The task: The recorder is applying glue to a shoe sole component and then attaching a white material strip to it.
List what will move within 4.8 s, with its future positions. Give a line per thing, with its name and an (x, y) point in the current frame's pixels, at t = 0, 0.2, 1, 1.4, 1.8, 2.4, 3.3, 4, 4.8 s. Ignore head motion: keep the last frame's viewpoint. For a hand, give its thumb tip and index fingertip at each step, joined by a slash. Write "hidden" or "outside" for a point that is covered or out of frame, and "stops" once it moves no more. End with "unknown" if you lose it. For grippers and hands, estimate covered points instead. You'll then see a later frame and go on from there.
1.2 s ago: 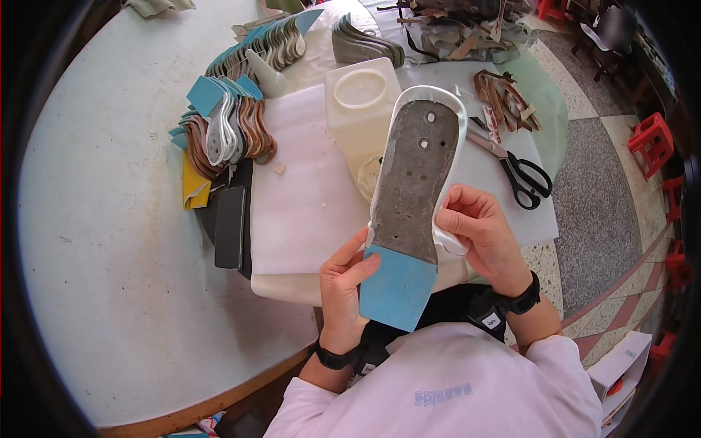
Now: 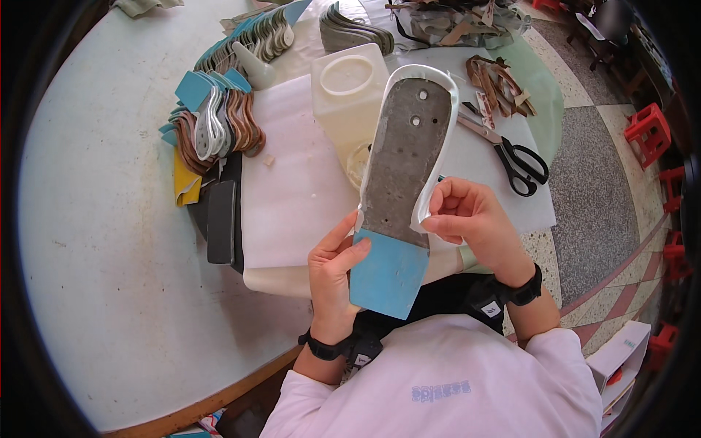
grey and blue shoe insole with white edge strip: (398, 188) (396, 187) (400, 192) (406, 190) (424, 195) (445, 193) (453, 182) (440, 174) (435, 188)
left hand: (365, 245)/(356, 210) (365, 244)/(357, 208) (368, 250)/(363, 214) (373, 246)/(363, 210) (379, 248)/(366, 213) (405, 241)/(397, 209) (410, 207)/(414, 197) (411, 183)/(414, 167) (408, 163)/(419, 148)
right hand: (430, 223)/(440, 212) (436, 223)/(442, 212) (432, 230)/(445, 220) (436, 226)/(434, 220) (441, 224)/(439, 222) (456, 208)/(464, 210) (471, 201)/(478, 199) (457, 196)/(459, 190) (452, 210)/(451, 202)

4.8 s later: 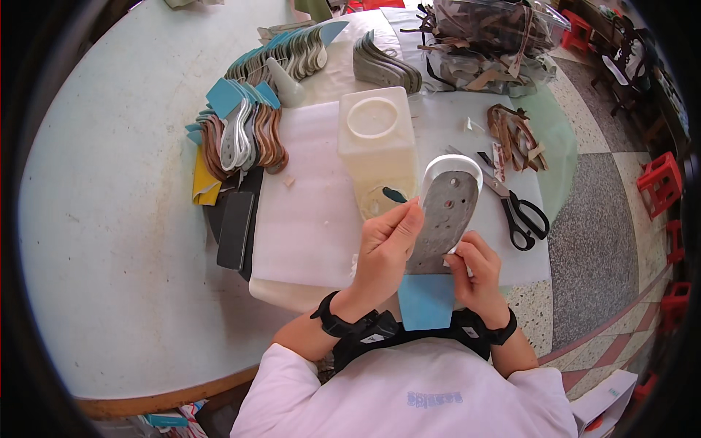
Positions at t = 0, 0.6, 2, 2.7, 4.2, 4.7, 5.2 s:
grey and blue shoe insole with white edge strip: (437, 235) (437, 241) (434, 252) (423, 251) (424, 222) (416, 213) (374, 272)
left hand: (416, 212)/(428, 198) (422, 208)/(430, 192) (412, 206)/(416, 185) (389, 202)/(401, 181) (398, 247)/(398, 218) (388, 251)/(394, 232) (337, 299)/(321, 257)
right hand: (451, 256)/(450, 249) (445, 259)/(446, 252) (461, 190)/(457, 182) (441, 248)/(441, 234) (440, 252)/(438, 244) (435, 246)/(441, 244) (464, 245)/(466, 244)

